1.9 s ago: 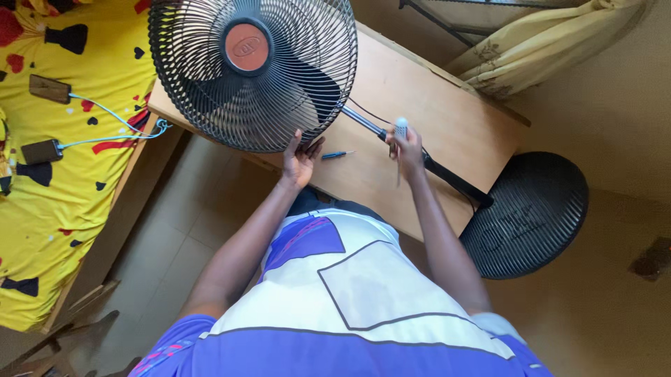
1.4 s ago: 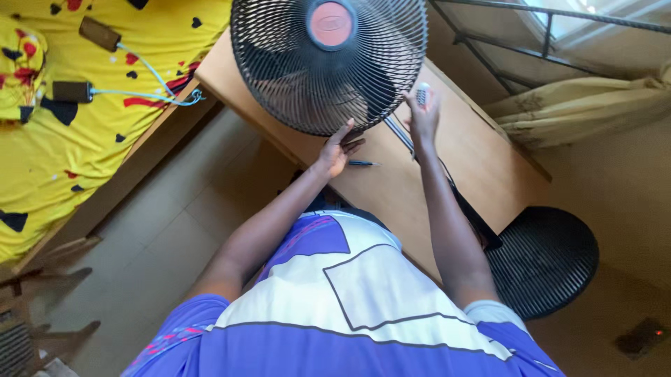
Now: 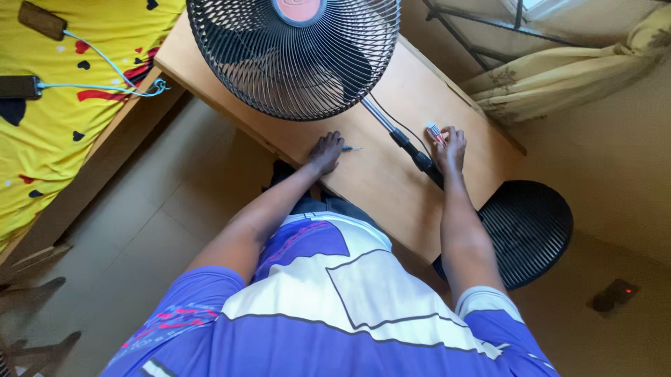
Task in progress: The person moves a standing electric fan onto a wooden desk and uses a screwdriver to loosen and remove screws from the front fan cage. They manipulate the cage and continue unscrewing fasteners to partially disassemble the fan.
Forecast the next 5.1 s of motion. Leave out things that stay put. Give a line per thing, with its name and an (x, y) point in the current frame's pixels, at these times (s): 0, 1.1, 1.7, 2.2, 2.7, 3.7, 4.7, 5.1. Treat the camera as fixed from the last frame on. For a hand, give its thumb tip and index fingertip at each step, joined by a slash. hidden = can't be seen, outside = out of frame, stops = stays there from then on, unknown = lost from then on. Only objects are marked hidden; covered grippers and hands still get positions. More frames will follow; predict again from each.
black standing fan: (309, 42) (309, 42) (319, 16) (322, 27) (325, 24) (325, 15) stops
small blue screwdriver: (346, 149) (355, 136) (345, 117) (341, 122) (349, 113) (341, 109) (355, 107) (355, 106)
left hand: (336, 160)/(340, 143) (341, 131)/(337, 115) (345, 89)/(342, 86) (346, 86)/(347, 80) (347, 79)/(350, 72) (347, 92)/(341, 69) (348, 95)/(339, 74) (348, 95)/(337, 78)
right hand: (435, 142)/(441, 128) (363, 116)/(356, 111) (353, 96)/(351, 89) (349, 104)/(353, 95) (344, 105)/(351, 100) (356, 94)/(351, 88) (351, 98)/(351, 100) (349, 98)/(352, 99)

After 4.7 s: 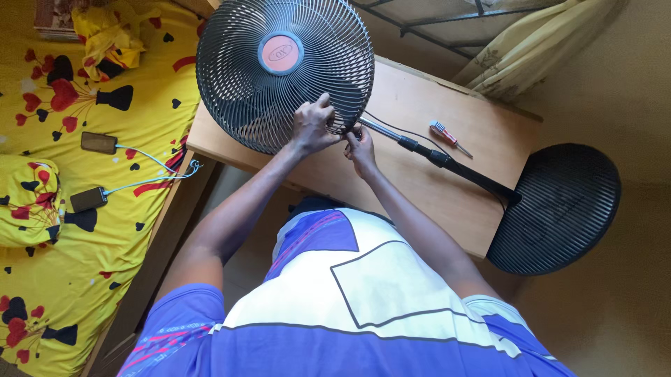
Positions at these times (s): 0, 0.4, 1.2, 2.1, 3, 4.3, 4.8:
small blue screwdriver: (353, 137) (353, 136) (365, 147) hidden hidden (369, 129) (376, 119)
left hand: (342, 134)/(327, 119) (341, 135)/(326, 124) (335, 132)/(326, 122) (334, 131)/(323, 124) (332, 132)/(321, 127) (328, 136)/(319, 128) (328, 139)/(320, 129)
right hand: (347, 131)/(348, 131) (346, 131)/(348, 130) (356, 145)/(351, 138) (354, 138)/(349, 134) (349, 138)/(340, 130) (363, 127)/(357, 123) (370, 118)/(365, 114)

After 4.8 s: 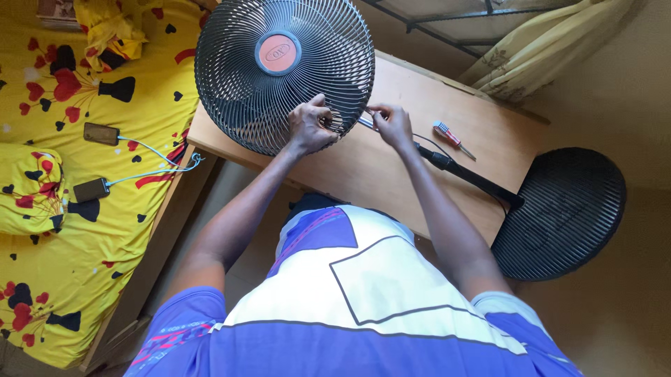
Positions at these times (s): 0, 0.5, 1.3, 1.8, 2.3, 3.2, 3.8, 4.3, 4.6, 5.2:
small blue screwdriver: (382, 114) (378, 118) (384, 107) (381, 110) (373, 133) (381, 108) (387, 86) stops
right hand: (375, 113)/(370, 109) (369, 116)/(364, 117) (376, 108)/(373, 107) (370, 107)/(366, 106) (361, 129)/(359, 128) (372, 107)/(370, 106) (376, 86)/(376, 88) (375, 81)/(375, 84) (377, 78)/(379, 84) (378, 74)/(378, 79)

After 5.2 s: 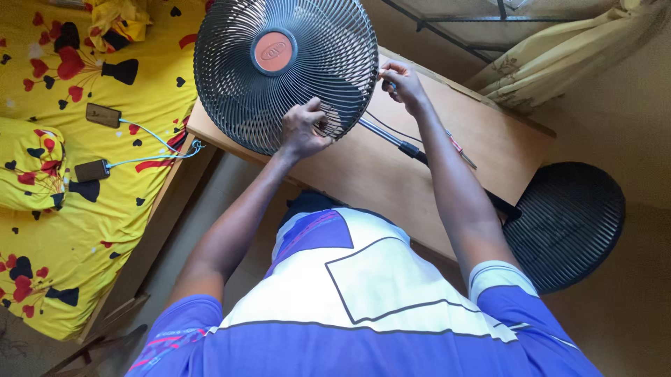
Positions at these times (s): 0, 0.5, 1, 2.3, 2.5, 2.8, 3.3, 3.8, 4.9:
black standing fan: (296, 73) (291, 73) (282, 79) (270, 88) (271, 86) (271, 83) (276, 83) stops
small blue screwdriver: (389, 84) hidden hidden (350, 140) (354, 140) (347, 145) (345, 148) (338, 151) (326, 162)
left hand: (329, 135)/(319, 126) (325, 136)/(318, 127) (318, 138)/(311, 128) (312, 143)/(307, 133) (310, 142)/(307, 132) (311, 141)/(306, 128) (311, 136)/(307, 123) stops
right hand: (381, 72)/(380, 77) (376, 74)/(373, 79) (348, 141)/(340, 143) (341, 130)/(340, 126) (349, 130)/(349, 127) (346, 134)/(343, 133) (342, 135)/(339, 136) (330, 141)/(326, 142) (318, 147)/(314, 150)

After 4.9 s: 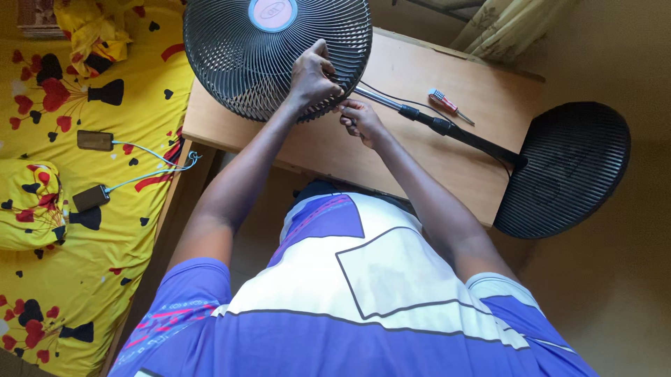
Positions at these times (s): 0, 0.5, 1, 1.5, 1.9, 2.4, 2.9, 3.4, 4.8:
right hand: (341, 107)/(337, 111) (343, 111)/(335, 110) (340, 113)/(336, 112) (342, 112)/(337, 110) (338, 110)/(336, 112) (342, 114)/(336, 115) (343, 113)/(338, 114) (353, 102)/(348, 102) (341, 106)/(338, 109)

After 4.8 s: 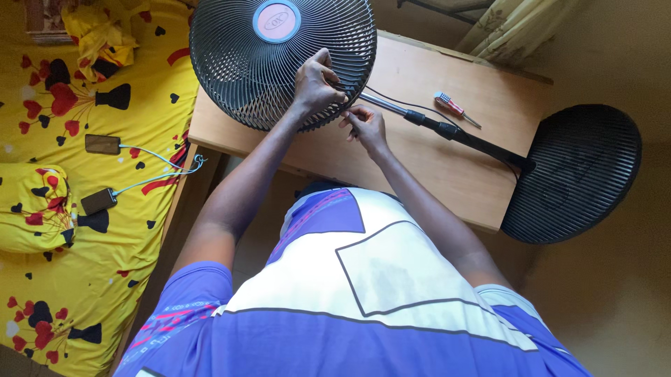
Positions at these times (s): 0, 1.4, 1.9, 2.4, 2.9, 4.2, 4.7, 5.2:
black standing fan: (299, 46) (293, 40) (299, 40) (301, 56) (297, 60) (289, 70) (279, 79) (279, 75)
small blue screwdriver: (354, 125) (356, 125) (366, 120) (364, 137) (365, 145) (312, 168) (304, 164) (298, 161)
left hand: (343, 97)/(334, 85) (337, 53)/(328, 58) (284, 125)/(293, 133) (313, 145)/(301, 98) (307, 157)/(320, 100) (309, 146)/(310, 108) (260, 152)/(282, 97) (267, 146)/(288, 102)
right hand: (345, 112)/(343, 115) (348, 102)/(343, 109) (361, 88)/(357, 93) (359, 104)/(359, 112) (371, 109)/(360, 120) (312, 146)/(303, 148) (303, 149)/(296, 152) (294, 147)/(289, 151)

